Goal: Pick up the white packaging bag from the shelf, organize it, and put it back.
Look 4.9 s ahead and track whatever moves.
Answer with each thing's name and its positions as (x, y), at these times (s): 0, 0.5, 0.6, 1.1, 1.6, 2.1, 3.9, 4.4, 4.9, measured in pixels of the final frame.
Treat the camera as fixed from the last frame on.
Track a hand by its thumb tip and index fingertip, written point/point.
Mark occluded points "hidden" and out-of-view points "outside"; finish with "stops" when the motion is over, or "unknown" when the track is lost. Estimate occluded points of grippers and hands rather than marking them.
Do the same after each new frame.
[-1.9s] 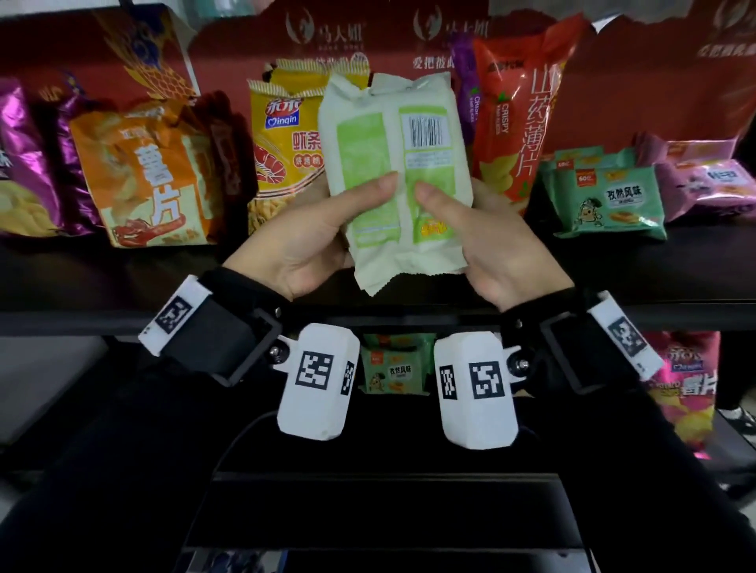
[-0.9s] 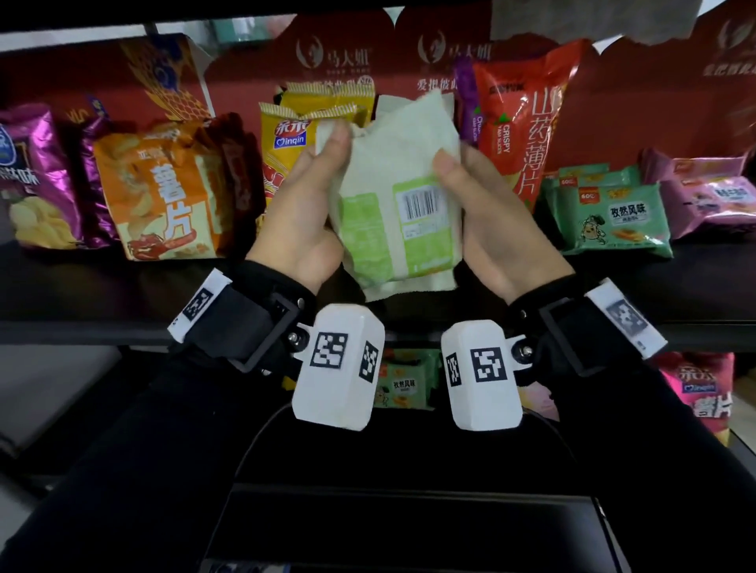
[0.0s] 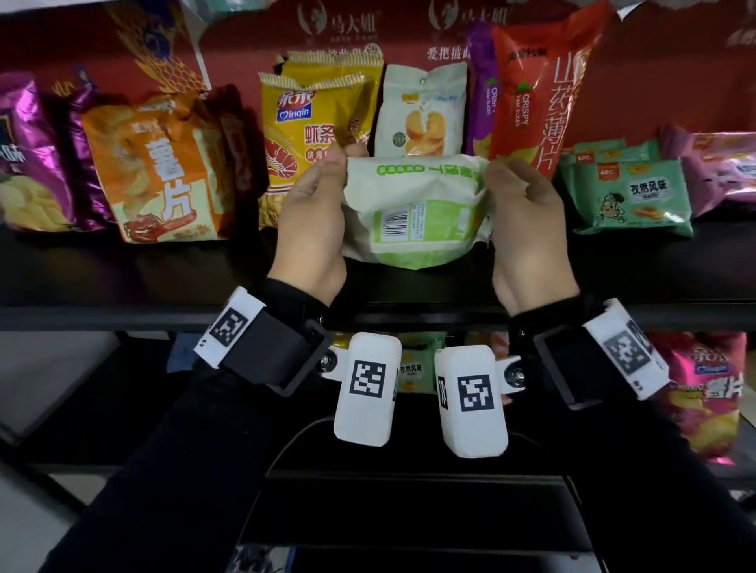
white and green snack bag: (416, 210) (326, 190) (326, 154) (446, 170) (447, 148) (353, 162) (226, 226) stops
white and blue snack bag: (422, 118) (422, 118) (422, 118) (422, 118) (422, 118) (422, 118) hidden (425, 132) (406, 136)
left hand: (335, 152)/(365, 151) (281, 180)/(293, 161) (266, 155)/(286, 136) (382, 126)/(414, 160) (409, 145)/(376, 157) (355, 179)/(333, 166) unknown
right hand: (487, 166)/(494, 156) (616, 141)/(585, 127) (589, 125)/(550, 123) (469, 161)/(470, 147) (457, 180)/(476, 162) (460, 215)/(456, 185) (492, 251)/(487, 249) (494, 248)/(487, 247) (481, 227)/(479, 227)

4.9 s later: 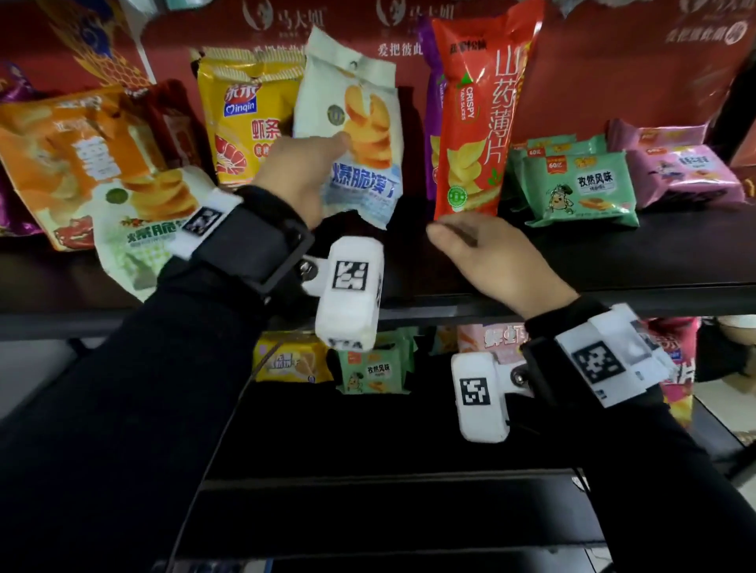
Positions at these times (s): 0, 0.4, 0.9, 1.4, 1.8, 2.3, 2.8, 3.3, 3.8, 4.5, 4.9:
white and blue snack bag: (350, 130) (367, 162) (378, 175) (379, 169) (368, 163) (373, 162) (372, 113) (374, 165) (367, 168) (364, 170) (355, 139)
left hand: (348, 138)/(347, 146) (344, 165)/(331, 148) (363, 165)/(366, 173) (362, 135)/(360, 144) (336, 112)/(342, 119) (320, 82)/(342, 99) (259, 71)/(343, 122) (349, 194)/(367, 153) (354, 144)/(356, 128) (321, 83)/(338, 108) (281, 45)/(286, 81)
right hand: (428, 220)/(431, 222) (392, 170)/(376, 190) (393, 183)/(387, 164) (397, 132)/(379, 141) (379, 99)/(376, 125) (406, 64)/(378, 90) (392, 158)/(406, 100) (401, 143)/(394, 141) (369, 129)/(362, 136) (375, 74)/(372, 113) (369, 76)/(367, 77)

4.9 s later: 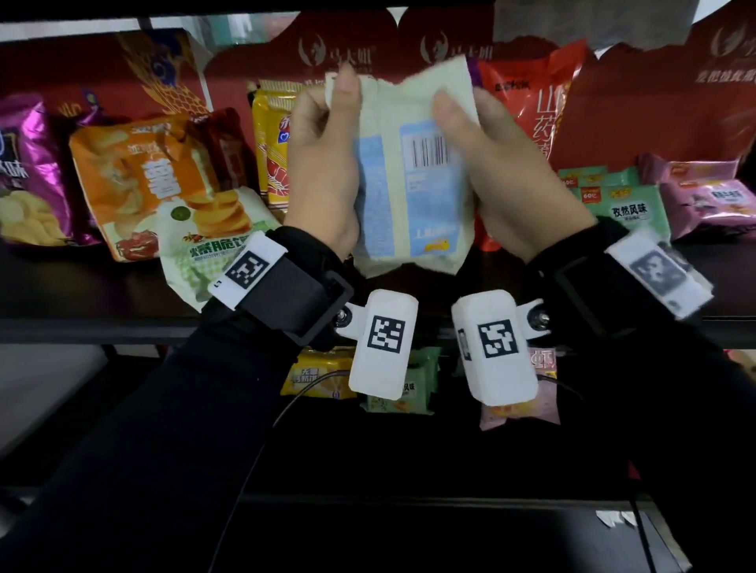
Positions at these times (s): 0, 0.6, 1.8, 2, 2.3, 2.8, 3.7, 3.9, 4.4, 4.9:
white and blue snack bag: (409, 169) (412, 180) (414, 186) (420, 188) (423, 194) (429, 191) (423, 151) (428, 158) (419, 184) (422, 189)
left hand: (353, 86)/(356, 118) (378, 163)/(399, 174) (394, 138)/(387, 124) (399, 136)/(399, 120) (379, 123)/(392, 137) (424, 217)/(396, 192) (406, 255)/(388, 200) (400, 261)/(389, 205) (413, 282)/(393, 212) (410, 215)/(394, 191)
right hand: (430, 115)/(425, 114) (447, 199)/(436, 135) (424, 164)/(433, 136) (461, 124)/(441, 125) (460, 135)/(444, 139) (436, 186)/(438, 168) (433, 192)/(444, 173) (428, 216)/(444, 188) (421, 256)/(418, 210) (424, 238)/(430, 205)

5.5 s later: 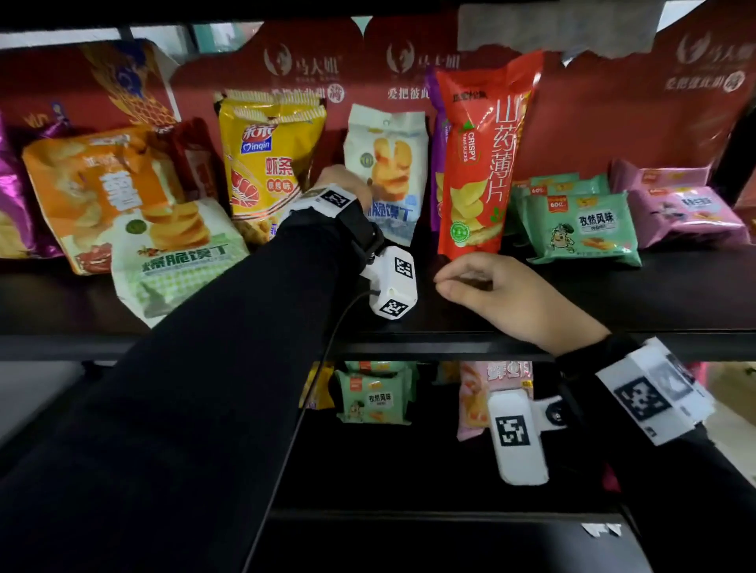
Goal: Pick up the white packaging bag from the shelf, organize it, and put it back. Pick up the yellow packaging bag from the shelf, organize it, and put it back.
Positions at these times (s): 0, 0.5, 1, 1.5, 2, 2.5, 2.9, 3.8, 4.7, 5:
white and green snack bag: (177, 256) (177, 256) (177, 256) (183, 264) (150, 253) (371, 181) (371, 191) (376, 194) (252, 204) (252, 204)
white and blue snack bag: (387, 172) (382, 173) (376, 175) (330, 128) stops
right hand: (435, 285)/(430, 280) (437, 284)/(428, 282) (439, 293)/(430, 280) (405, 287)/(405, 281) (404, 291)/(406, 287) (435, 291)/(436, 279) (433, 288)/(436, 278) (433, 287)/(434, 280) (377, 289)/(386, 287) (332, 287)/(350, 283)

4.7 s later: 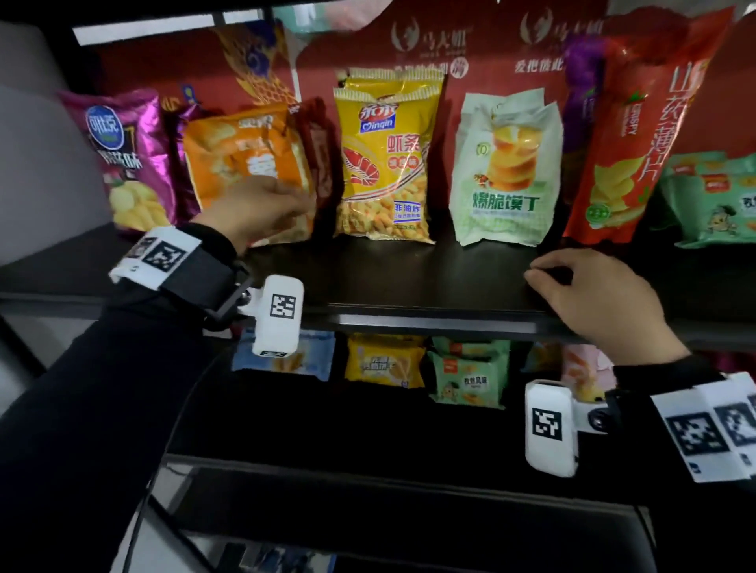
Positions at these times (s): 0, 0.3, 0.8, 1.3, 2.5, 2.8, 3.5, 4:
yellow shrimp stick bag: (387, 162) (387, 162) (385, 160) (375, 144) (384, 166) (373, 166) (362, 155) (372, 158)
left hand: (313, 200)/(306, 205) (289, 203)/(281, 212) (399, 211)/(376, 196) (361, 168)/(342, 169) (354, 121)/(355, 116) (334, 83)/(338, 95) (303, 55)/(337, 74) (308, 137)/(358, 160)
right hand: (525, 269)/(526, 268) (475, 266)/(484, 263) (467, 263)/(476, 260) (381, 180)/(387, 195) (393, 92)/(395, 100) (377, 91)/(386, 94) (375, 90)/(373, 84) (390, 183)/(380, 151)

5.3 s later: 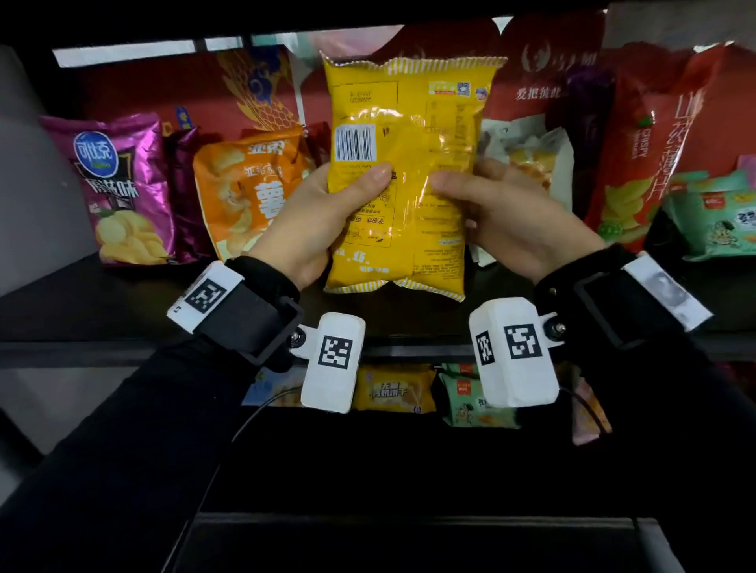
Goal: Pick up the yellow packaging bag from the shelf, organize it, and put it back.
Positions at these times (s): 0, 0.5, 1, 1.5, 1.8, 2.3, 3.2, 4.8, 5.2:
yellow shrimp stick bag: (405, 177) (419, 187) (422, 183) (441, 121) (440, 177) (444, 171) (743, 239) (690, 266) (690, 266)
yellow shrimp stick bag: (397, 134) (397, 134) (397, 134) (397, 134) (397, 134) (397, 134) (397, 134) (411, 168) (398, 145)
left hand: (389, 175)/(394, 167) (384, 110)/(379, 100) (351, 84)/(379, 102) (299, 42)/(378, 60) (374, 180)/(393, 180) (401, 222)/(400, 198) (409, 278)/(422, 281) (392, 211)/(367, 207) (385, 198)/(362, 191)
right hand: (427, 170)/(424, 153) (457, 95)/(459, 81) (487, 76)/(469, 91) (472, 147)/(500, 86) (494, 171)/(490, 131) (434, 189)/(467, 166) (700, 285)/(719, 267) (460, 282)/(454, 282) (443, 264)/(461, 233)

